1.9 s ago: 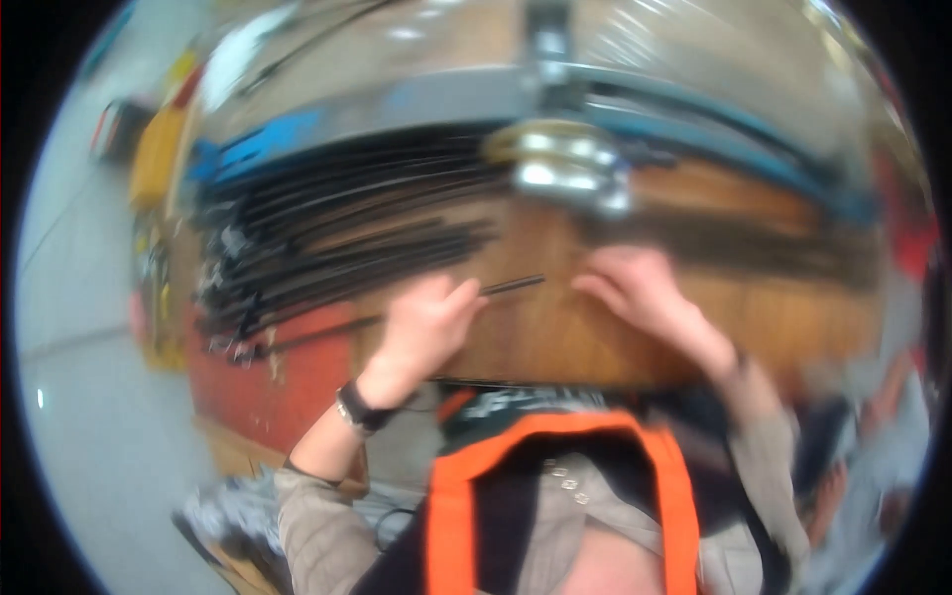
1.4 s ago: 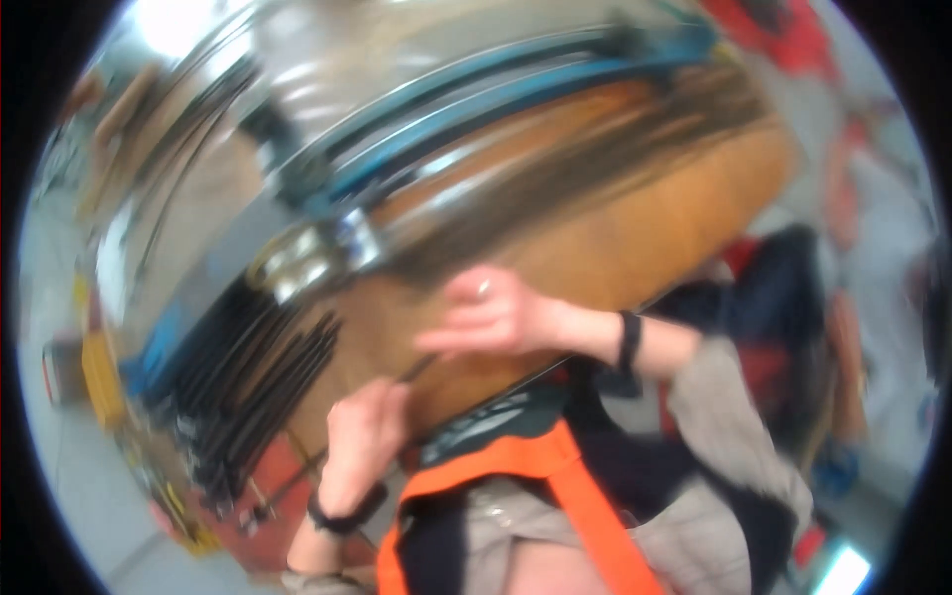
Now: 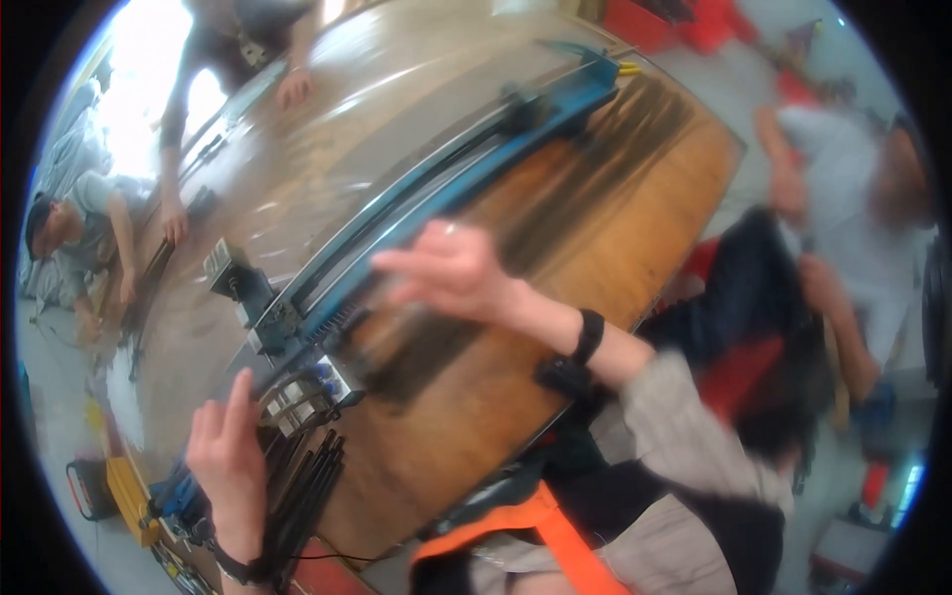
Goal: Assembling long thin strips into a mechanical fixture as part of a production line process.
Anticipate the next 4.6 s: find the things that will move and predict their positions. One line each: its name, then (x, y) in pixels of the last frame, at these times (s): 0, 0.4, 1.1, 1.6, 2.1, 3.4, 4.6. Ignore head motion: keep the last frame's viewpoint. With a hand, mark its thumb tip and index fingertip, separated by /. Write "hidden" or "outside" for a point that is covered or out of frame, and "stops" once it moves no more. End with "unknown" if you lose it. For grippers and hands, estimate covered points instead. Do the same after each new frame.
black tube shaft with end fitting: (223, 443) (148, 468) (190, 499) (203, 424) (202, 415) (214, 374) (175, 318)
long thin coil spring: (409, 268) (394, 239) (229, 318) (382, 211) (387, 200) hidden hidden
left hand: (263, 404)/(265, 364) (151, 461)/(134, 434) (185, 492)/(166, 470) (232, 378)/(228, 359) (257, 330)/(255, 335) (238, 340)/(236, 342) (408, 454)/(400, 453)
right hand: (380, 312)/(365, 270) (387, 250)/(374, 237) (248, 335)/(253, 329) (457, 136)/(458, 134) (472, 131)/(473, 127) (388, 339)/(375, 322) (431, 421)/(411, 412)

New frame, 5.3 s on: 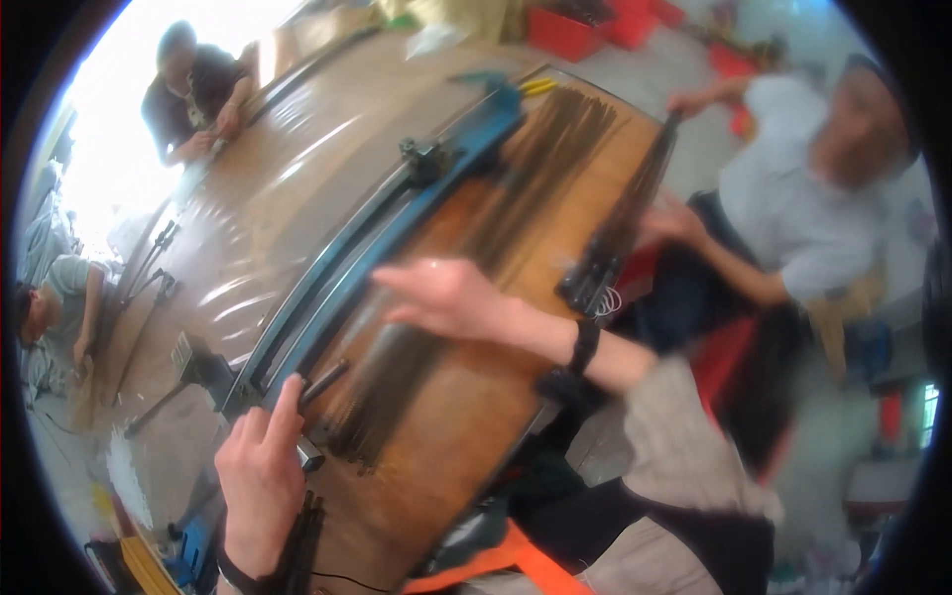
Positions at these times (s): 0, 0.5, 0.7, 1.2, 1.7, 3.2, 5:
black tube shaft with end fitting: (260, 439) (292, 468) (318, 507) (318, 527) (266, 542) (199, 556) (205, 476)
long thin coil spring: (439, 268) (470, 235) (460, 253) (411, 331) (343, 373) (211, 370) hidden
left hand: (279, 436)/(285, 383) (318, 451)/(315, 392) (352, 485)/(345, 431) (340, 495)/(331, 461) (282, 517)/(274, 486) (188, 561)/(168, 542) (228, 415)/(228, 420)
right hand: (399, 312)/(387, 273) (432, 251)/(422, 228) (433, 246)/(431, 229) (370, 350)/(350, 325) (332, 438)/(298, 410) (233, 380)/(235, 378) (357, 329)/(337, 318)

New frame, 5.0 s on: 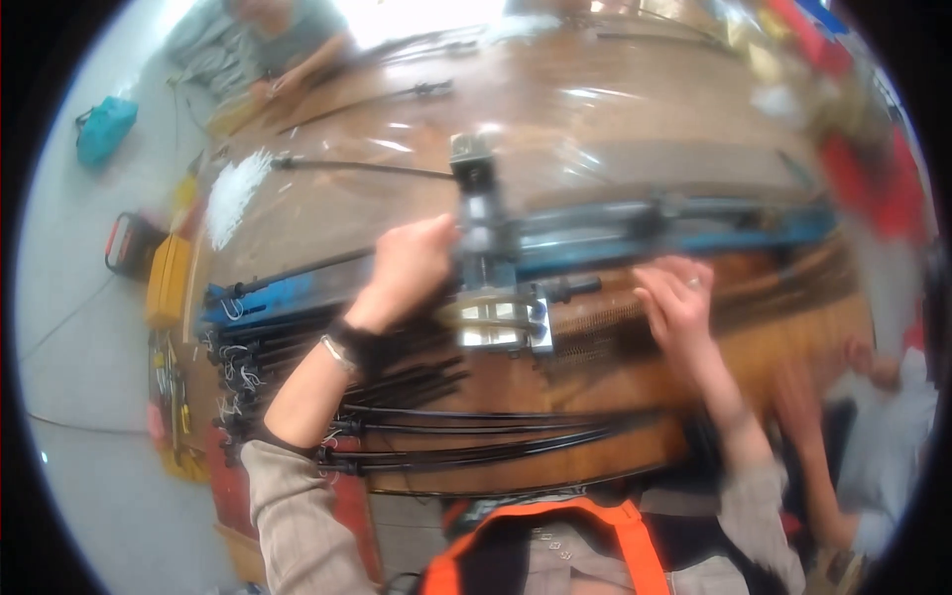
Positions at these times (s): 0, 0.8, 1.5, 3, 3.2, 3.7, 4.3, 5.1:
black tube shaft with end fitting: (350, 257) (336, 228) (351, 190) stops
black tube shaft with end fitting: hidden hidden hidden (546, 406) (582, 422) (598, 410) (540, 391) (246, 340)
long thin coil spring: hidden hidden (667, 351) (701, 348) (700, 357) (700, 343) (688, 333) (503, 170)
left hand: (457, 235)/(449, 238) (404, 218)/(412, 212) (406, 354)/(402, 348) (466, 399)/(499, 376) (496, 393)/(536, 371) (496, 389)/(541, 361) (450, 365)/(491, 337) (259, 322)/(257, 304)
right hand: (649, 282)/(649, 261) (610, 341)/(607, 330) (570, 382)/(550, 372) (625, 378)/(628, 359) (643, 360)/(645, 347) (647, 336)/(655, 317) (606, 364)/(614, 324) (478, 213)/(479, 206)

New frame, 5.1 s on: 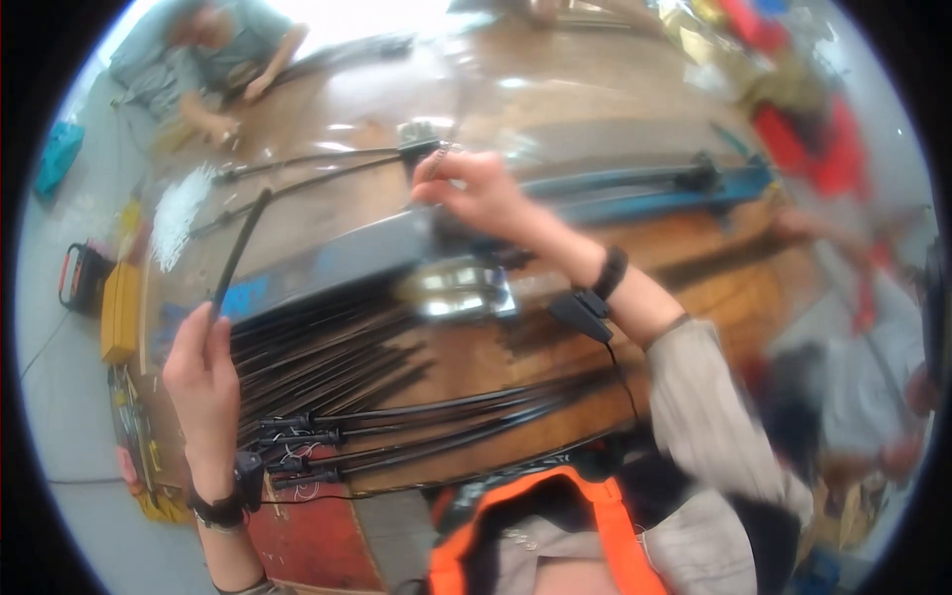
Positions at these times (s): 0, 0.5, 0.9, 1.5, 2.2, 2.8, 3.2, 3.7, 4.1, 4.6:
black tube shaft with end fitting: (211, 320) (237, 328) (279, 276) (295, 263) (299, 267) (255, 215) (287, 189) (327, 161) stops
black tube shaft with end fitting: (431, 405) (431, 405) (431, 405) (431, 405) (431, 405) (452, 399) (412, 392) (377, 369) (186, 284) (227, 328)
long thin coil spring: (443, 149) (389, 184) (545, 186) (564, 186) hidden hidden hidden hidden hidden hidden
long thin coil spring: hidden hidden hidden hidden hidden hidden (659, 345) (654, 292) (493, 150) (418, 151)
left hand: (218, 321)/(214, 304) (235, 322)/(229, 306) (357, 243)/(356, 238) (392, 227)/(380, 234) (383, 227)/(375, 233) (333, 220)/(333, 205) (525, 397)/(529, 374) (437, 348)/(461, 319) (193, 292)/(191, 253) (223, 339)/(216, 308)
right hand: (423, 192)/(423, 186) (400, 203)/(401, 203) (652, 169)/(649, 167) (656, 176)/(654, 170) (548, 263)/(545, 245) (585, 404)/(573, 393) (572, 378)/(569, 364) (639, 297)/(645, 278) (458, 194)/(451, 185) (394, 196)/(394, 187)

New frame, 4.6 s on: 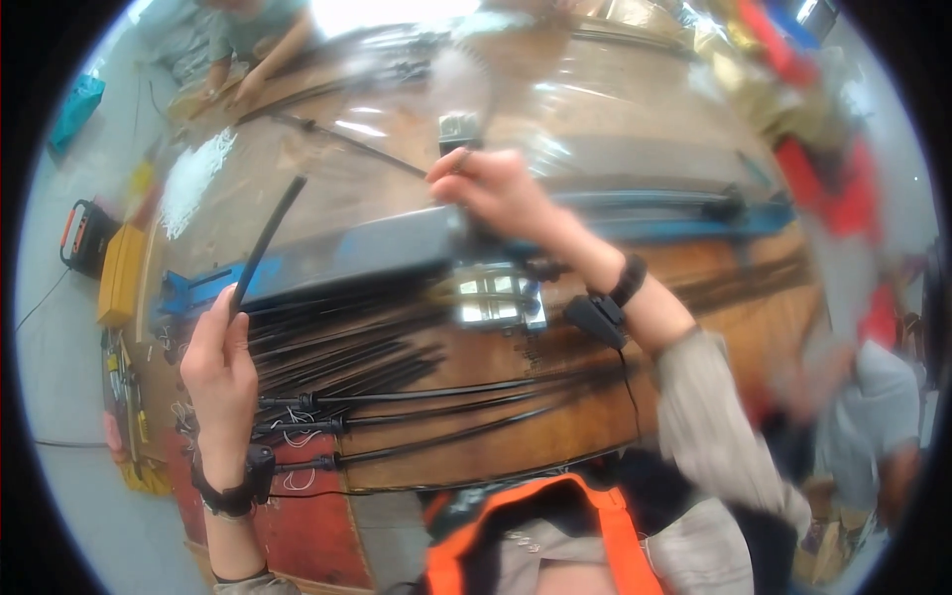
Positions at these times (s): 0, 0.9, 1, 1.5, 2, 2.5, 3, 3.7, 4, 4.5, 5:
black tube shaft with end fitting: (235, 305) (286, 252) (295, 240) (309, 242) (306, 250) (306, 231) (314, 214) (324, 191) stops
black tube shaft with end fitting: (424, 393) (424, 393) (424, 393) (424, 393) (424, 393) (424, 393) (433, 392) (124, 286) (193, 287) (221, 302) (233, 284)
long thin coil spring: (464, 146) (588, 198) (588, 203) (597, 200) hidden hidden hidden hidden hidden hidden hidden
long thin coil spring: hidden hidden hidden hidden hidden hidden (680, 361) (588, 214) (507, 139) (404, 172) (594, 197)
left hand: (232, 319)/(229, 285) (387, 233)/(383, 226) (408, 216)/(399, 215) (421, 220)/(409, 223) (409, 216)/(399, 220) (408, 210)/(408, 209) (495, 416)/(499, 391) (133, 269)/(127, 226) (189, 297)/(185, 254) (217, 304)/(214, 271) (249, 285)/(248, 265)
right hand: (433, 189)/(434, 180) (682, 197)/(680, 196) (683, 194)/(684, 193) (682, 206)/(679, 197) (589, 280)/(587, 255) (576, 285)/(578, 267) (583, 393)/(583, 380) (593, 220)/(588, 211) (479, 153)/(464, 163) (406, 202)/(404, 200) (685, 196)/(676, 198)

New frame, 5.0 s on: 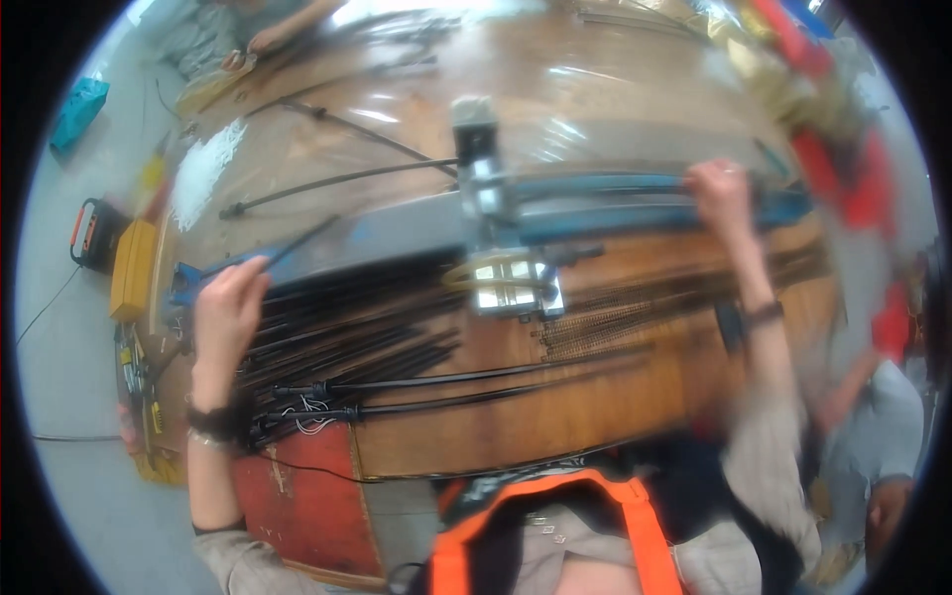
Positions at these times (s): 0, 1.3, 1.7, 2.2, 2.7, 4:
black tube shaft with end fitting: (245, 275) (307, 236) (325, 230) (345, 215) (292, 189) (296, 168)
black tube shaft with end fitting: (446, 378) (446, 378) (446, 378) (446, 378) (461, 378) (239, 295)
long thin coil spring: (610, 181) (584, 185) hidden hidden hidden hidden
long thin coil spring: hidden hidden hidden hidden (686, 341) (463, 138)
left hand: (260, 276)/(259, 257) (436, 203)/(424, 206) (429, 198)/(417, 204) (444, 194)/(435, 196) (318, 189)/(325, 167) (237, 299)/(233, 271)
right hand: (701, 181)/(692, 183) (657, 198)/(653, 179) (612, 264)/(609, 242) (601, 275)/(603, 262) (619, 376)/(617, 366) (445, 176)/(445, 170)

